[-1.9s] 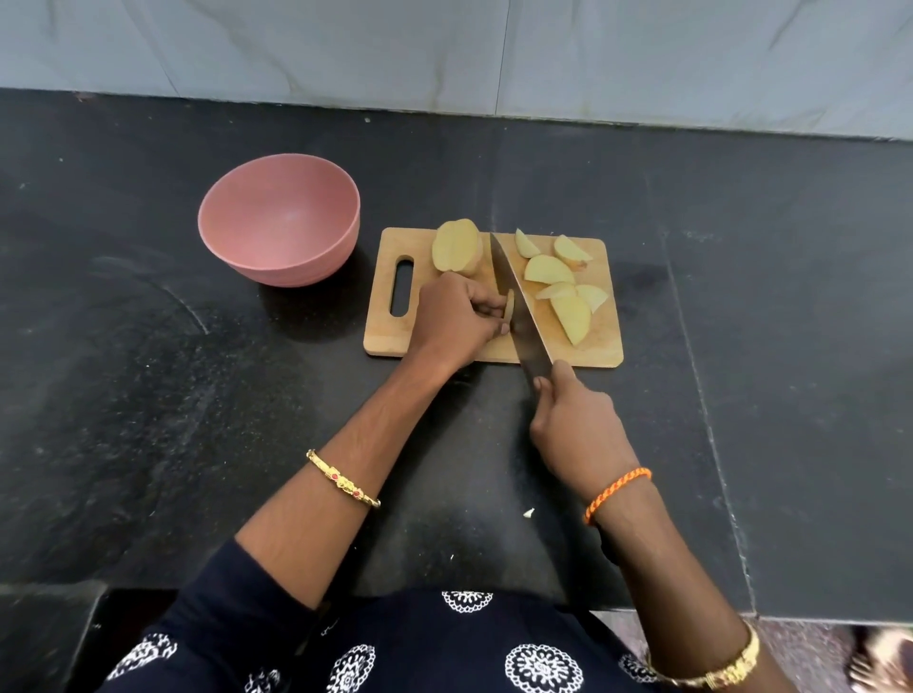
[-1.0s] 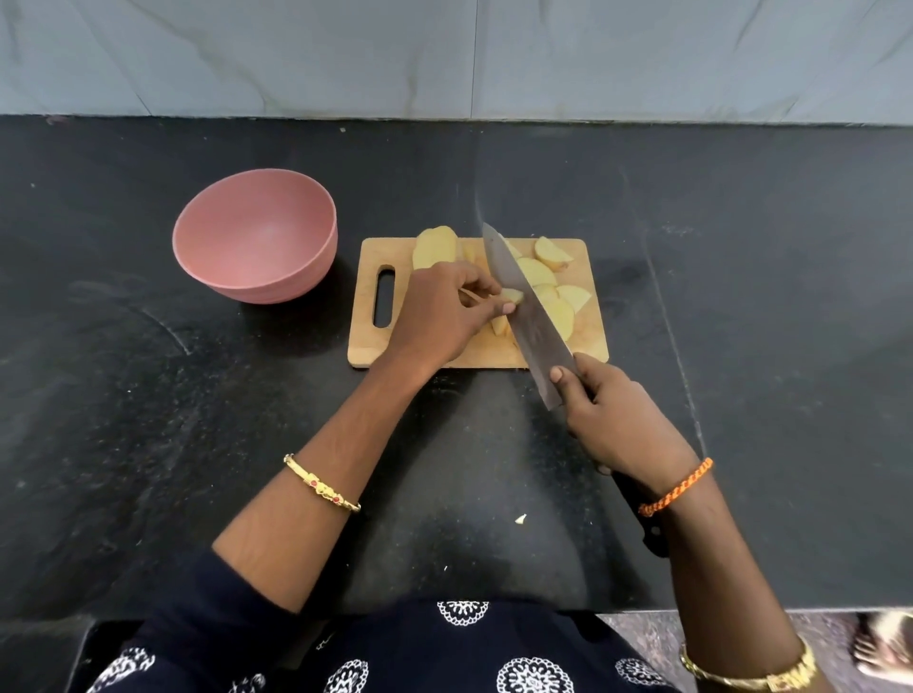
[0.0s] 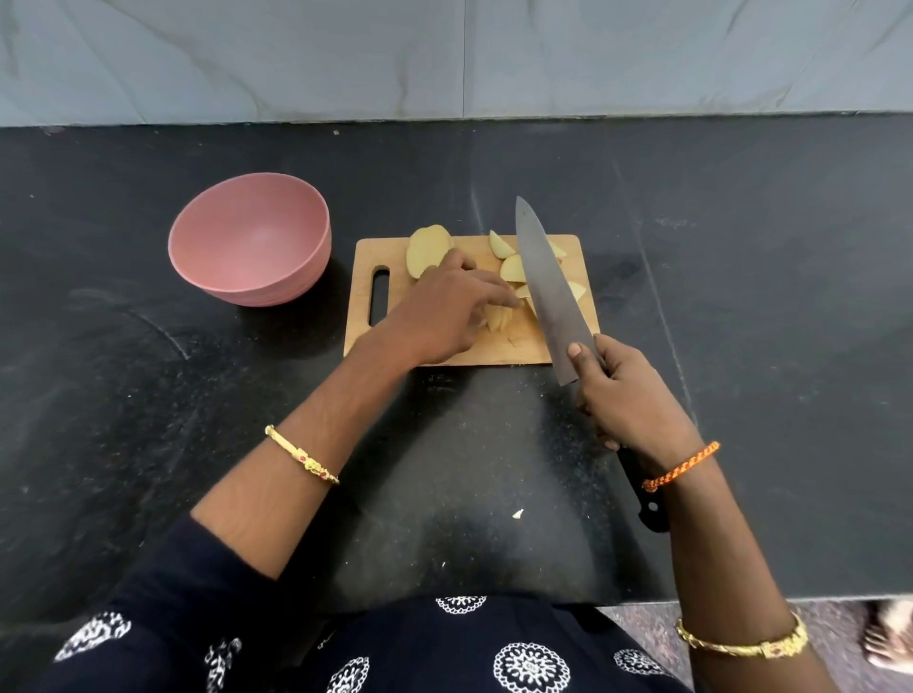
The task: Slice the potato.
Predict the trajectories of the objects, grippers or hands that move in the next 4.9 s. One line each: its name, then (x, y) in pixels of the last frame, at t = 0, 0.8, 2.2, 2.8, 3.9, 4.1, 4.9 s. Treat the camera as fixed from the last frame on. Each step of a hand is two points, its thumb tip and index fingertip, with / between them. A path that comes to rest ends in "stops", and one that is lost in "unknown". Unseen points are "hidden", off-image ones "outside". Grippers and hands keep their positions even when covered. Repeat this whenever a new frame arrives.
large kitchen knife with black handle: (571, 347) (552, 361) (537, 362) (521, 342) (527, 340) (524, 340) (524, 333)
left hand: (484, 312)/(522, 290) (505, 315)/(489, 287) (489, 305)/(486, 287) (485, 310)/(483, 287) stops
right hand: (571, 341)/(576, 374) (558, 365)/(570, 401) (540, 366)/(545, 401) (520, 348)/(527, 366) (526, 344)/(527, 367) (520, 345)/(523, 365) (524, 338)/(525, 361)

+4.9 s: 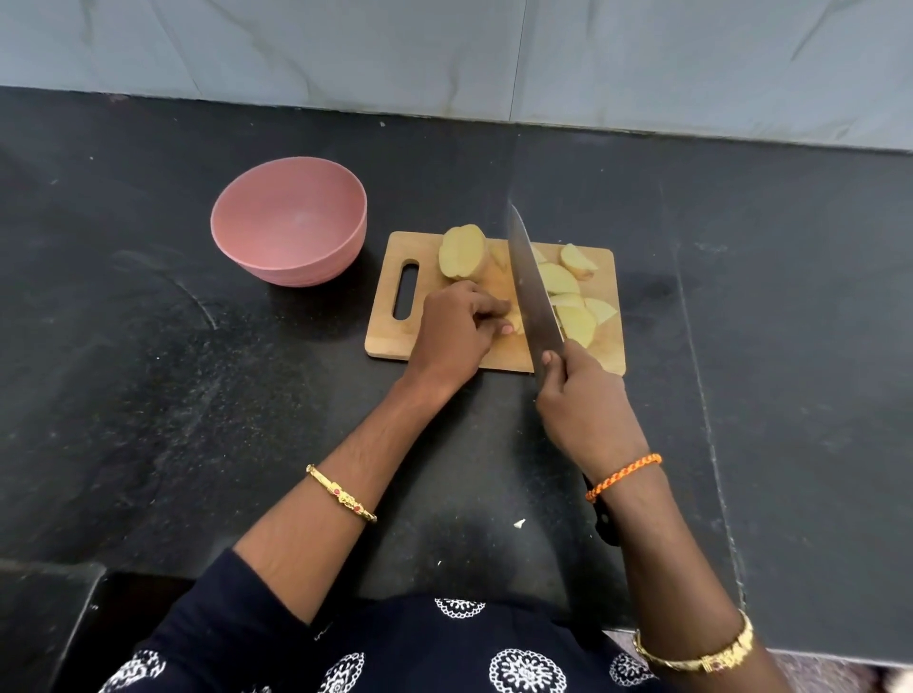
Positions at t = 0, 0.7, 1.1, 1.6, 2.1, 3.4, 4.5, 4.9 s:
large kitchen knife with black handle: (546, 343) (553, 350) (539, 343) (528, 339) (555, 363) (548, 375) (589, 374) (565, 379)
small stack of potato slices: (514, 319) (515, 316) (509, 320) (505, 319) (507, 320) (504, 321) (516, 320) (495, 327)
left hand: (506, 316)/(505, 294) (509, 321)/(501, 303) (504, 319)/(501, 302) (502, 320)/(500, 304) (494, 319)/(497, 305) (502, 318)/(501, 310) (476, 316)/(490, 289) (454, 297)/(465, 280)
right hand: (546, 348)/(544, 372) (553, 355)/(555, 385) (538, 350)/(540, 372) (528, 355)/(534, 365) (550, 368)/(553, 394) (544, 384)/(547, 404) (594, 386)/(597, 408) (568, 389)/(576, 412)

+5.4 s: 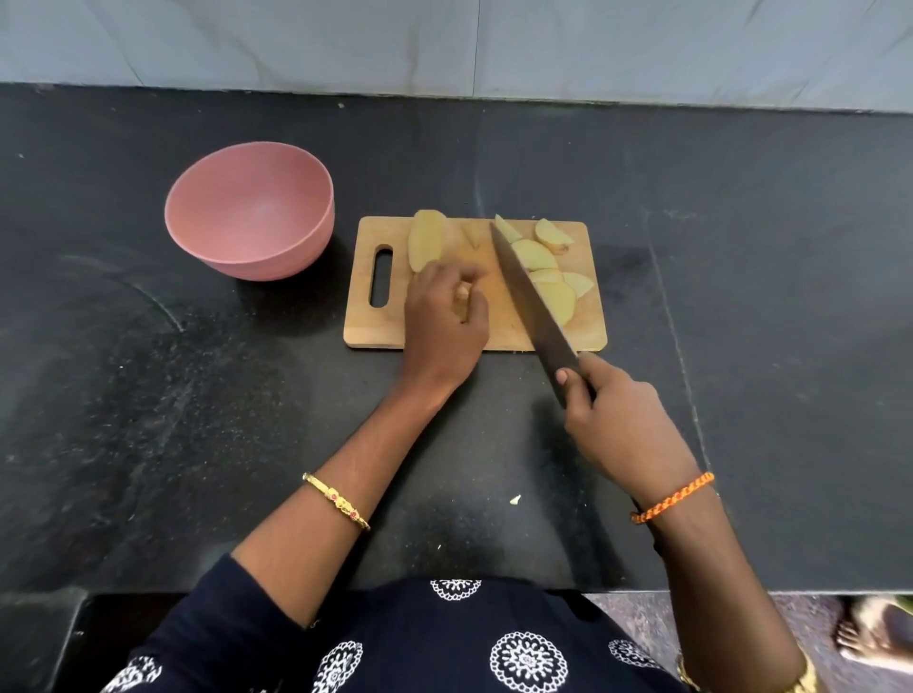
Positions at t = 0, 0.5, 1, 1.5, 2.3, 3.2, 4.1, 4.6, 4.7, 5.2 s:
large kitchen knife with black handle: (558, 356) (571, 370) (570, 367) (554, 339) (552, 362) (578, 337) (611, 366) (582, 365) (577, 361) (573, 354)
large half-moon potato slice: (558, 300) (558, 300) (558, 300) (558, 300) (558, 300) hidden (557, 301) (534, 296) (533, 298) (524, 298)
left hand: (479, 284)/(486, 268) (514, 285)/(510, 267) (506, 285)/(509, 274) (495, 288)/(496, 254) (496, 286)/(479, 246) (493, 233)/(506, 218) (547, 302)/(564, 281) (540, 303)/(537, 268) (542, 304)/(539, 269) (532, 304)/(529, 269)
right hand: (559, 368)/(559, 390) (572, 379)/(575, 404) (571, 381)/(571, 390) (557, 346)/(557, 362) (551, 370)/(553, 385) (578, 342)/(581, 370) (610, 371)/(612, 403) (586, 376)/(589, 403) (579, 370)/(582, 392) (577, 361)/(578, 386)

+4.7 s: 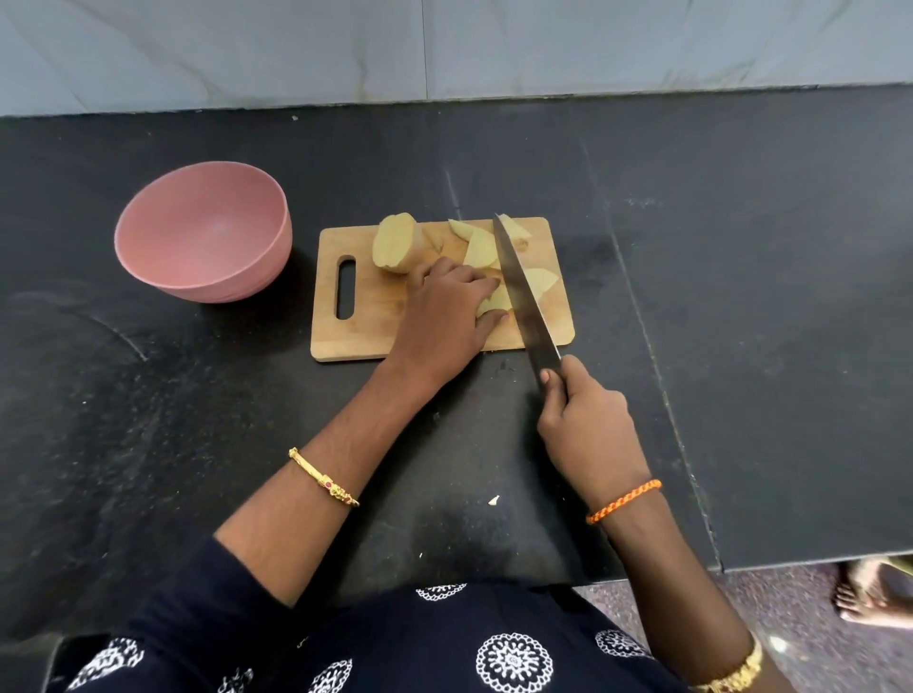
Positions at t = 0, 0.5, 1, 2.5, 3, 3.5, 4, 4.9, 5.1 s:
large kitchen knife with black handle: (544, 356) (539, 350) (559, 338) (609, 315) (590, 323) (562, 354) (557, 353) (567, 344) (554, 342)
large half-moon potato slice: (496, 297) (487, 297) hidden (433, 284) stops
pale potato slice: (542, 281) (542, 281) (542, 281) hidden (533, 295) (517, 304) (509, 304) stops
left hand: (506, 302)/(500, 267) (496, 303)/(491, 269) (477, 259)/(496, 246) (548, 255)/(523, 265) (543, 293)/(518, 274) (524, 309)/(505, 285) (516, 315)/(505, 270) (510, 321)/(492, 280) (511, 319)/(492, 278)
right hand: (546, 364)/(551, 386) (543, 357)/(546, 381) (565, 347)/(570, 380) (606, 324)/(626, 365) (587, 331)/(602, 371) (566, 367)/(579, 402) (560, 365)/(568, 396) (569, 355)/(587, 386) (555, 353)/(564, 377)

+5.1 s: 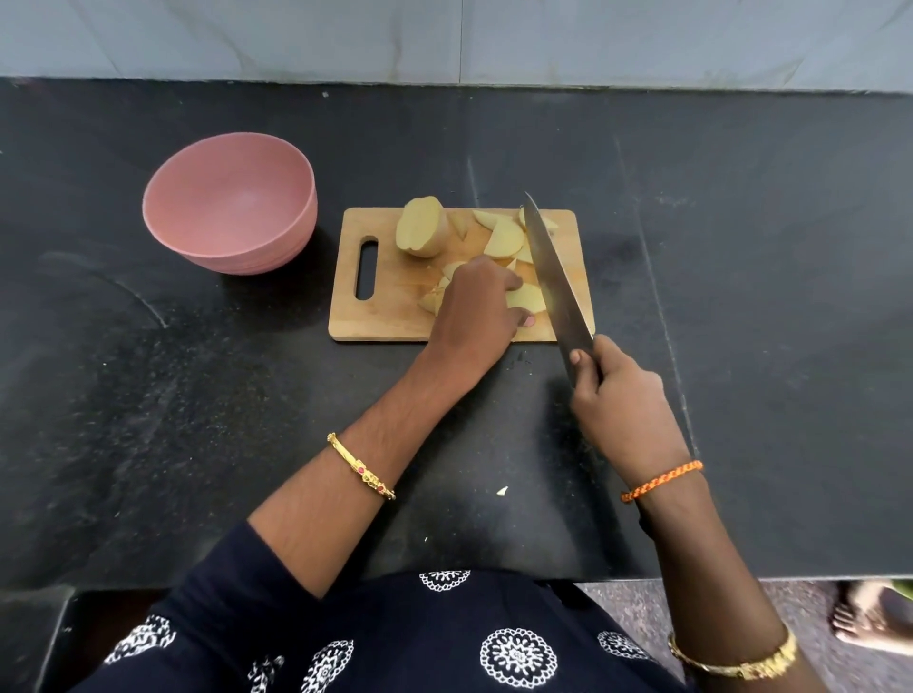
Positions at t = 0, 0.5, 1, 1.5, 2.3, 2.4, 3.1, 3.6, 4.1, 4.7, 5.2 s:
large kitchen knife with black handle: (575, 337) (572, 351) (562, 334) (559, 344) (551, 338) (550, 339) (553, 347) (563, 348) (548, 338) (559, 339) (550, 346)
left hand: (533, 312)/(515, 269) (534, 309)/(514, 268) (522, 314)/(515, 271) (524, 313)/(515, 269) (520, 314)/(516, 281) (514, 317)/(516, 281) (506, 305)/(504, 248) (508, 304)/(503, 249) (509, 304)/(495, 240) (501, 298)/(495, 232) (498, 294)/(493, 234)
right hand: (576, 349)/(583, 373) (573, 369)/(582, 385) (563, 346)/(572, 370) (561, 361)/(570, 374) (551, 355)/(561, 368) (552, 358)/(561, 366) (555, 361)/(565, 373) (566, 360)/(576, 374) (547, 351)/(560, 366) (561, 350)/(571, 368) (555, 356)/(562, 368)

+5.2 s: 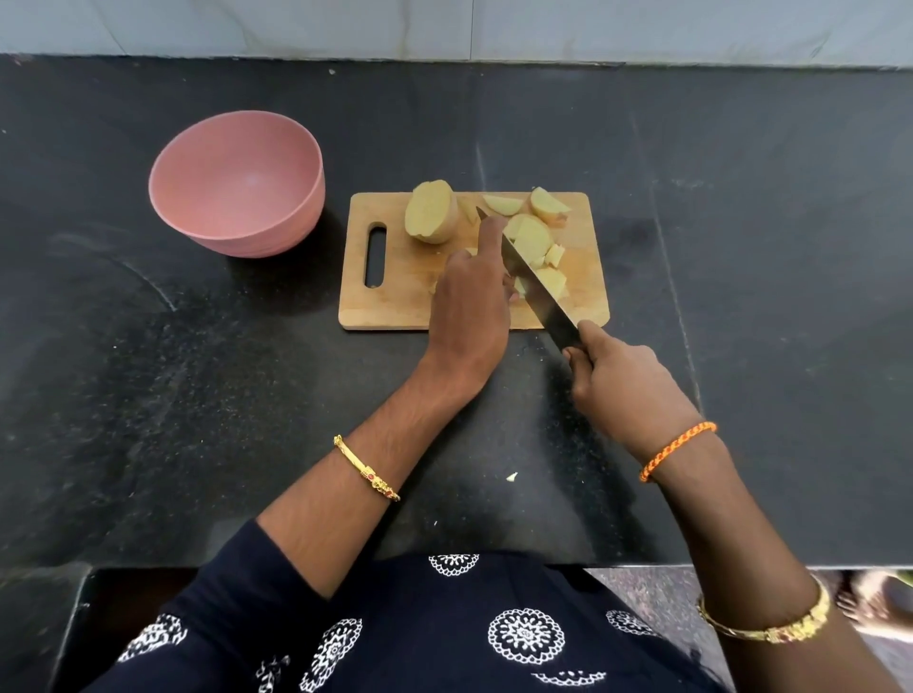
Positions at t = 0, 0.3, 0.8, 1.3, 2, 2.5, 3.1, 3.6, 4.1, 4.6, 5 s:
large kitchen knife with black handle: (562, 332) (587, 318) (592, 329) (556, 341) (582, 335) (601, 337) (603, 326) (593, 309) (601, 312) (623, 329) (583, 310)
half-moon potato slice: (529, 237) (529, 237) (529, 237) (534, 231) (530, 231) (557, 247) (553, 255) (551, 263) (548, 265) stops
left hand: (509, 278)/(505, 217) (515, 279)/(514, 232) (485, 266)/(501, 242) (477, 245)/(500, 218) (486, 215)/(516, 208) (553, 240)/(556, 218) (561, 263)/(550, 235) (565, 267)/(546, 244) (551, 275)/(542, 232) stops
right hand: (567, 342)/(573, 354) (587, 329)/(602, 353) (596, 349)/(599, 361) (564, 360)/(571, 366) (583, 366)/(582, 371) (596, 354)/(598, 361) (607, 340)/(611, 356) (593, 322)/(601, 340) (601, 327)/(611, 351) (616, 346)/(627, 374) (584, 327)/(591, 334)

